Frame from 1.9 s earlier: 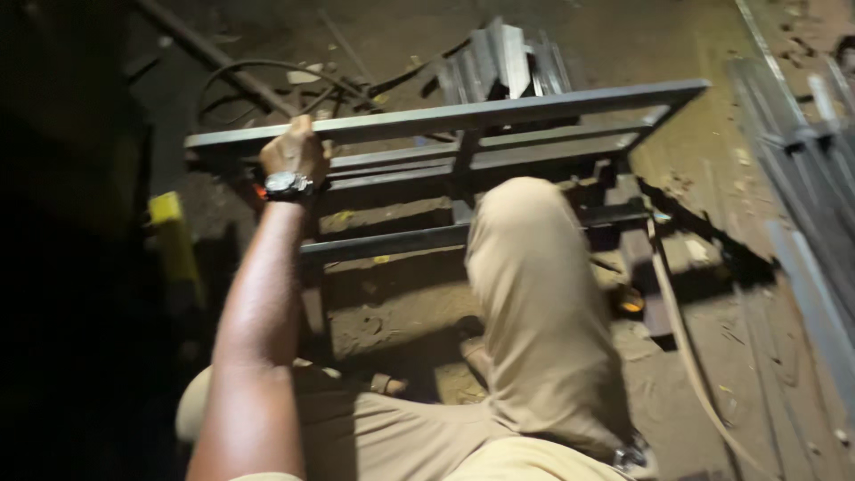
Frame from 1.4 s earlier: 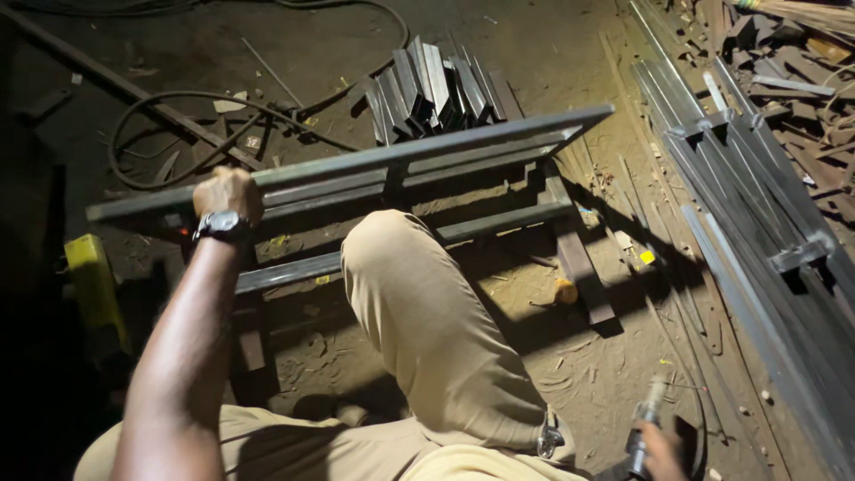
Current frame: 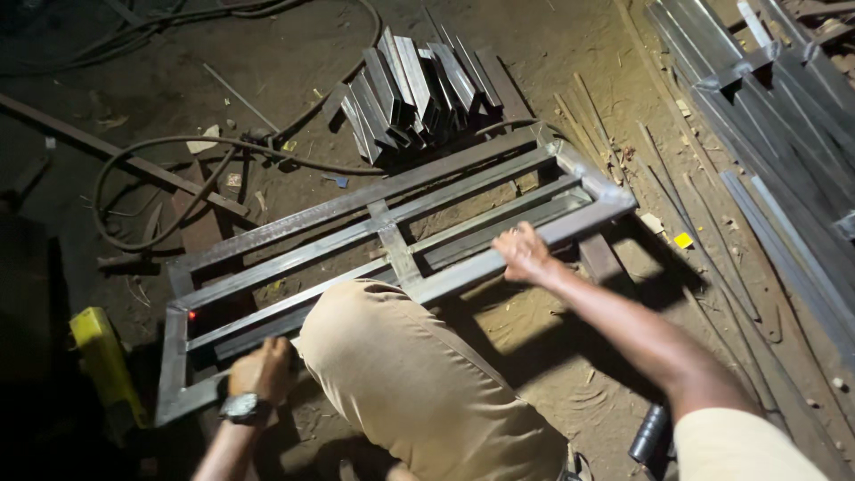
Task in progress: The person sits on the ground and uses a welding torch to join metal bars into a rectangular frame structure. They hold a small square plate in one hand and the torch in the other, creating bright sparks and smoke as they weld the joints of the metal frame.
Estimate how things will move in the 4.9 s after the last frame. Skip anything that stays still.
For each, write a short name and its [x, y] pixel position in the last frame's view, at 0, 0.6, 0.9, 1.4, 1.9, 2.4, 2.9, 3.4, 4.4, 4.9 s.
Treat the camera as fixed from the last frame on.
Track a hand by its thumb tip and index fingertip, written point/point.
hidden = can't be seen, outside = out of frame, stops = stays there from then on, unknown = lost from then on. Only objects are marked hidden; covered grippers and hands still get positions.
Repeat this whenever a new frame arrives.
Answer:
rectangular steel tube frame: [398, 254] [374, 248] [380, 241] [399, 232] [400, 225] [393, 222] [387, 220] [381, 212] [413, 181] [413, 181]
welding torch (electrode holder): [652, 430] [652, 430] [652, 430] [652, 430] [652, 430] [652, 430] [652, 430] [664, 389] [575, 181] [514, 39]
dark square welding glass plate: hidden hidden hidden hidden hidden hidden hidden hidden [315, 256] [271, 194]
left hand: [293, 368]/[280, 345] [222, 258]/[214, 254] [250, 266]/[243, 258] [312, 333]/[292, 287] [306, 314]/[300, 295] [308, 319]/[299, 305] [297, 314]/[292, 299] [297, 306]/[291, 291] [273, 258]/[288, 259] [256, 215]/[256, 217]
right hand: [515, 259]/[501, 250] [440, 167]/[435, 159] [445, 194]/[445, 175] [524, 248]/[506, 214] [521, 243]/[506, 218] [515, 236]/[509, 223] [505, 241]/[490, 211] [623, 384]/[670, 376] unknown

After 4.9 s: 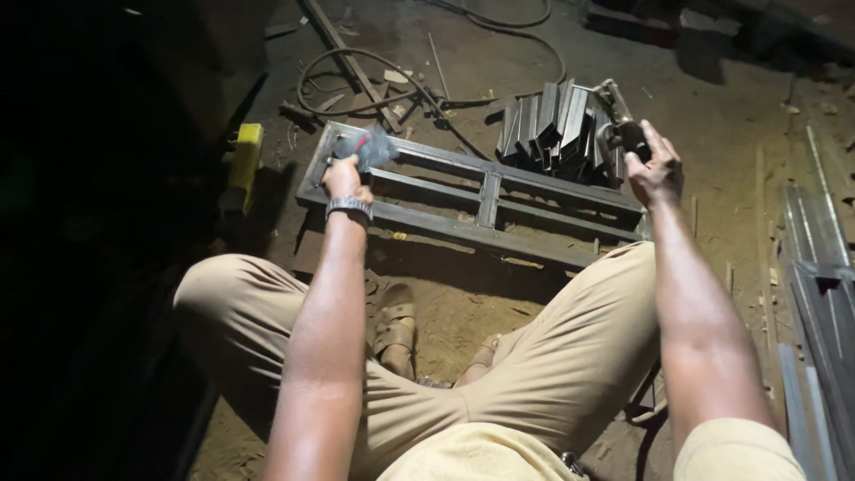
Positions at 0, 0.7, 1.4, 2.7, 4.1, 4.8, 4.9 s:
welding torch (electrode holder): [624, 127] [539, 206] [519, 179] [505, 154] hidden [516, 184] [515, 183]
dark square welding glass plate: [373, 148] [411, 136] [399, 157] [494, 190] [494, 197] [435, 180] [449, 183]
left hand: [353, 156]/[352, 158] [409, 152]/[399, 144] [402, 182]/[391, 176] [465, 215]/[463, 197] [466, 219]/[464, 203] [431, 209]/[422, 201] [440, 211]/[432, 201]
right hand: [631, 157]/[648, 122] [544, 208]/[545, 202] [508, 233]/[542, 198] [506, 229]/[529, 190] [516, 236]/[536, 196] [506, 236]/[540, 202] [506, 236]/[540, 203]

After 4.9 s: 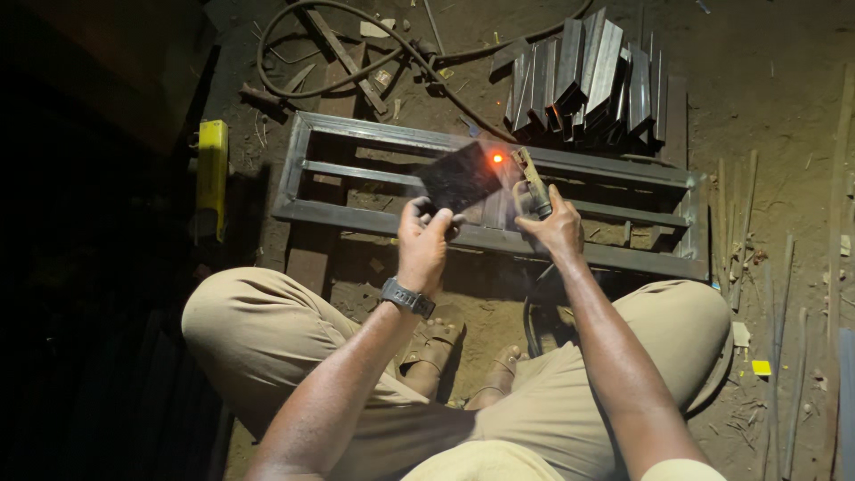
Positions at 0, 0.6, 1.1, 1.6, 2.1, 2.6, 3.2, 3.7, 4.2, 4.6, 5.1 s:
welding torch (electrode holder): [530, 184] [531, 184] [531, 185] [541, 198] [536, 189] [532, 182] [525, 168] [535, 178] [532, 183] [528, 166] [554, 218]
dark square welding glass plate: [457, 179] [512, 209] [432, 175] [499, 197] [508, 206] [426, 178] [514, 208] [484, 188] [460, 178] [511, 206] [509, 207]
left hand: [447, 211]/[438, 198] [478, 232]/[475, 209] [431, 209]/[419, 198] [469, 224]/[464, 206] [474, 231]/[468, 206] [429, 207]/[416, 198] [479, 233]/[476, 212] [459, 216]/[451, 200] [446, 211]/[436, 197] [478, 228]/[478, 214] [477, 233]/[472, 211]
right hand: [517, 223]/[555, 185] [540, 208]/[550, 184] [516, 223]/[556, 186] [517, 224]/[548, 186] [531, 216]/[545, 190] [518, 221]/[557, 185] [525, 217]/[541, 187] [521, 215]/[560, 180] [519, 219]/[558, 184] [530, 208]/[553, 183] [553, 204]/[555, 197]

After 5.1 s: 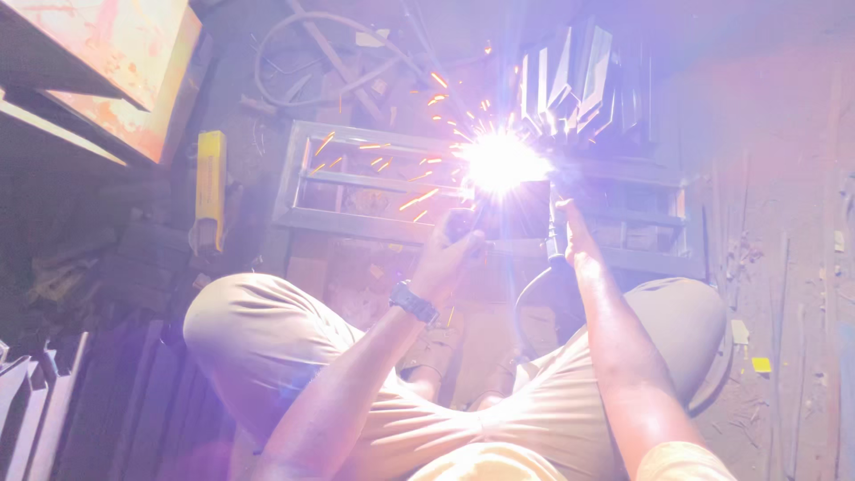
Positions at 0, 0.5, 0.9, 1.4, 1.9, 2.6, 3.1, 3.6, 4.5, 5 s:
welding torch (electrode holder): [556, 220] [548, 198] [538, 184] [538, 186] [538, 185] [538, 183] [536, 194] [533, 205] [529, 195] [526, 190]
dark square welding glass plate: [512, 210] [504, 204] [427, 179] [493, 194] [511, 210] [440, 178] [515, 210] [437, 173] [514, 216] [513, 219]
left hand: [480, 236]/[475, 215] [471, 229]/[464, 210] [429, 210]/[414, 201] [468, 224]/[461, 205] [479, 235]/[473, 214] [439, 212]/[424, 201] [480, 232]/[474, 211] [432, 208]/[419, 197] [482, 239]/[477, 220] [482, 243]/[477, 222]
right hand: [555, 206]/[557, 200] [531, 210]/[559, 187] [524, 217]/[563, 186] [529, 223]/[559, 188] [551, 216]/[553, 186] [524, 219]/[562, 186] [536, 212]/[552, 186] [524, 244]/[559, 205] [520, 245]/[549, 205] [515, 246]/[545, 205]

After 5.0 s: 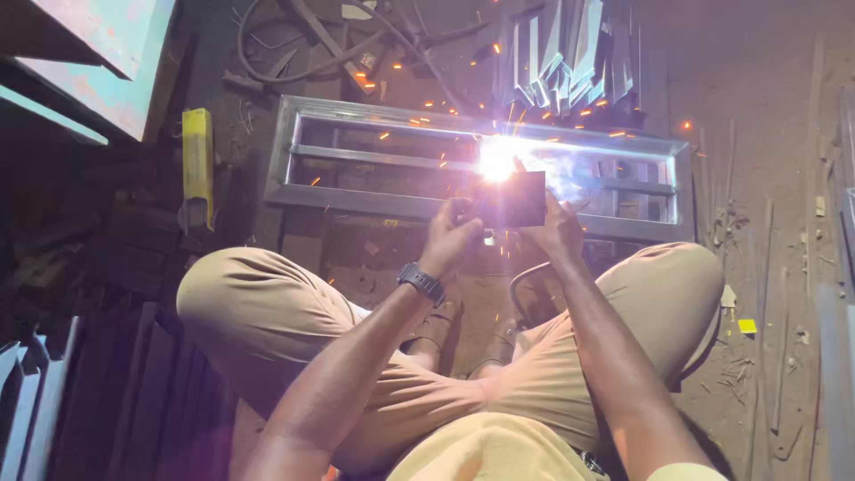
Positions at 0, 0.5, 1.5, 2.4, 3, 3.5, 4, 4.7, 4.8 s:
welding torch (electrode holder): [521, 170] [529, 186] hidden [527, 188] [523, 177] [520, 167] [528, 188] [526, 189] [536, 198]
dark square welding glass plate: [509, 199] [450, 168] [506, 197] [447, 169] [512, 200] [509, 199] [441, 167] [480, 176] [497, 188]
left hand: [478, 224]/[473, 203] [442, 202]/[429, 189] [475, 220]/[471, 201] [438, 199]/[426, 190] [476, 221]/[474, 203] [476, 218]/[473, 204] [441, 199]/[426, 191] [461, 208]/[452, 193] [471, 212]/[465, 196]

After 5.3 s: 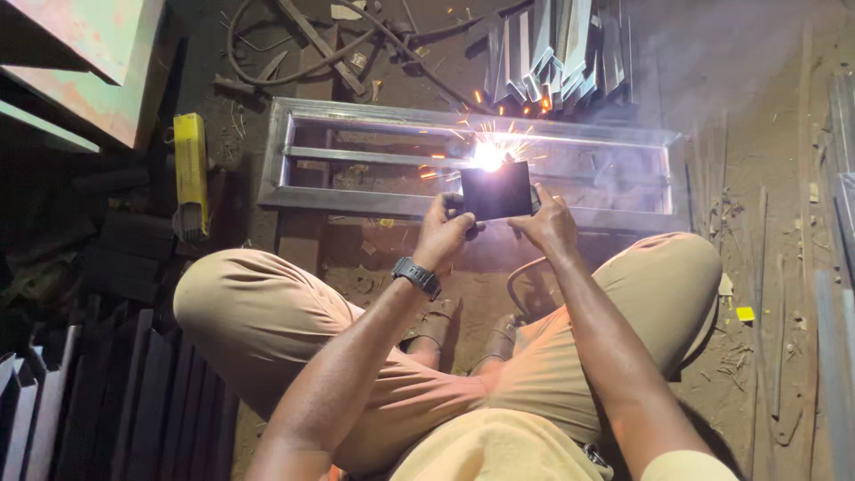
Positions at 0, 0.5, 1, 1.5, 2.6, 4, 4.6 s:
welding torch (electrode holder): [534, 198] [527, 180] [510, 178] [507, 179] [509, 173] [495, 159] [504, 186]
dark square welding glass plate: [497, 191] [437, 166] [424, 176] [442, 177] [448, 179] [487, 193] [428, 175]
left hand: [471, 216]/[465, 200] [434, 197]/[419, 186] [422, 211]/[407, 202] [433, 214]/[419, 201] [439, 212]/[426, 198] [460, 222]/[454, 204] [425, 210]/[411, 200]
right hand: [508, 223]/[539, 183] [514, 213]/[548, 180] [503, 215]/[531, 177] [500, 216]/[528, 176] [501, 211]/[531, 172] [505, 207]/[523, 175] [496, 216]/[523, 180]

